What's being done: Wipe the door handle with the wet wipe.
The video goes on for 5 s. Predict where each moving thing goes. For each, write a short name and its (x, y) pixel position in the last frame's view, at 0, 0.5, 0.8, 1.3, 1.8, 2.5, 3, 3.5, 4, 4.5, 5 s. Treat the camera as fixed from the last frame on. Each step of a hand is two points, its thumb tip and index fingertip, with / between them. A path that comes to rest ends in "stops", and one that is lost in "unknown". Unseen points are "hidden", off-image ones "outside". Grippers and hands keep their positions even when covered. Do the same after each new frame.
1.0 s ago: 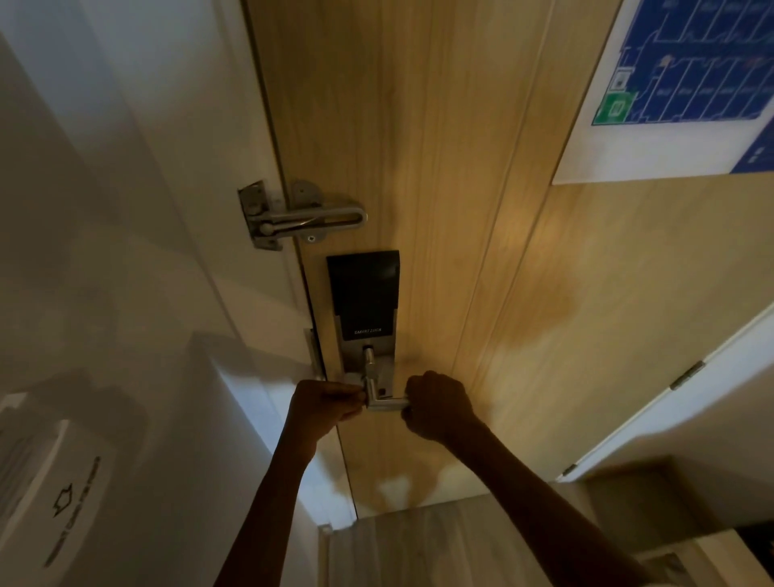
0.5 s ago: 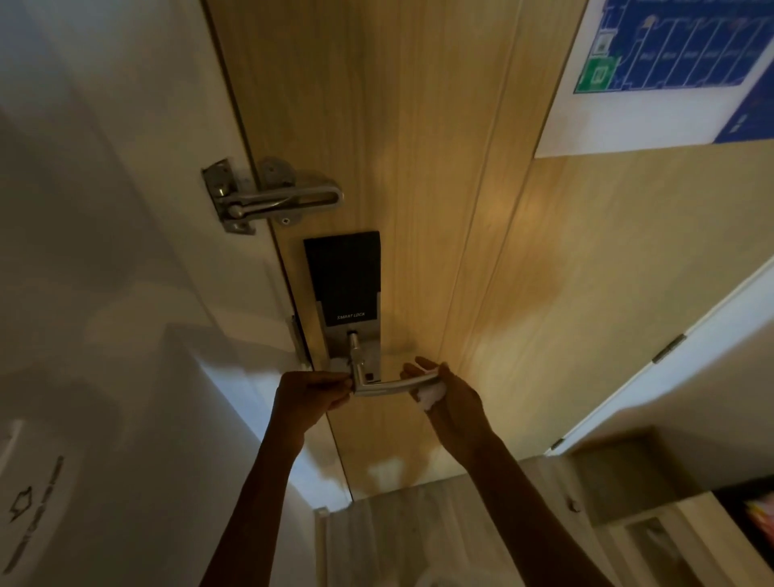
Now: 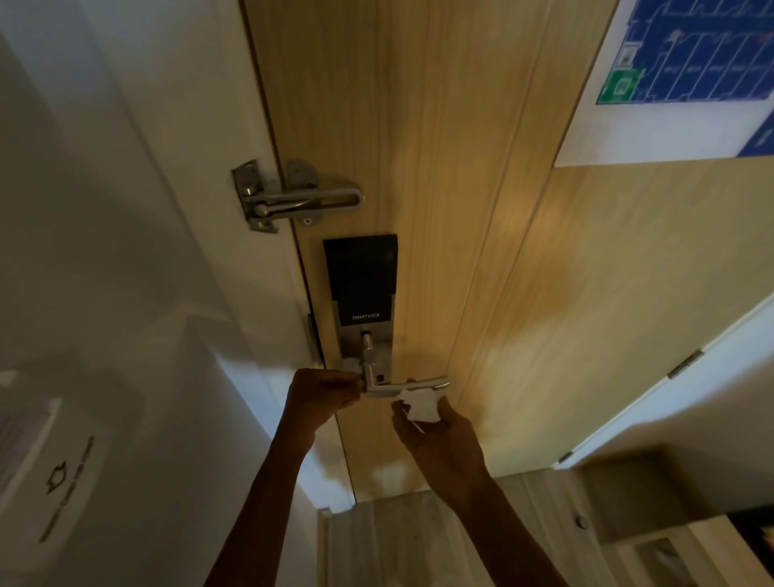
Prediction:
white wet wipe: (421, 405) (417, 352) (365, 378) (369, 370) (421, 417) (362, 366) (415, 398) (441, 379) (378, 380) (429, 376) (499, 371)
left hand: (361, 385)/(362, 378) (334, 367)/(333, 357) (330, 341)/(343, 347) (324, 336)/(338, 359) (329, 339)/(338, 362) (318, 331)/(332, 354) (324, 333)/(338, 352) (332, 350)/(343, 359) (329, 349)/(342, 358) (331, 353)/(344, 359) (360, 400)/(361, 411)
right hand: (435, 398)/(414, 392) (427, 349)/(426, 340) (372, 399)/(365, 375) (364, 380)/(366, 383) (424, 417)/(418, 408) (389, 381)/(358, 378) (458, 398)/(422, 399) (455, 389)/(450, 371) (373, 393)/(368, 381) (420, 367)/(423, 384) (492, 366)/(493, 361)

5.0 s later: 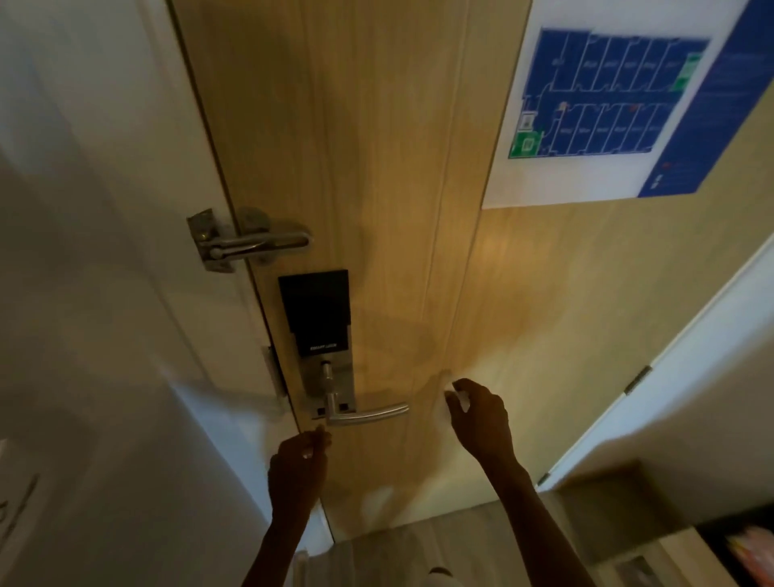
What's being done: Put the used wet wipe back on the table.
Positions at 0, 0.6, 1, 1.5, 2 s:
white wet wipe: (457, 395) (577, 469) outside outside outside
left hand: (325, 430)/(327, 441) (474, 446)/(454, 428) (645, 523)/(611, 498) outside outside
right hand: (450, 390)/(452, 386) (568, 461)/(571, 456) outside outside outside

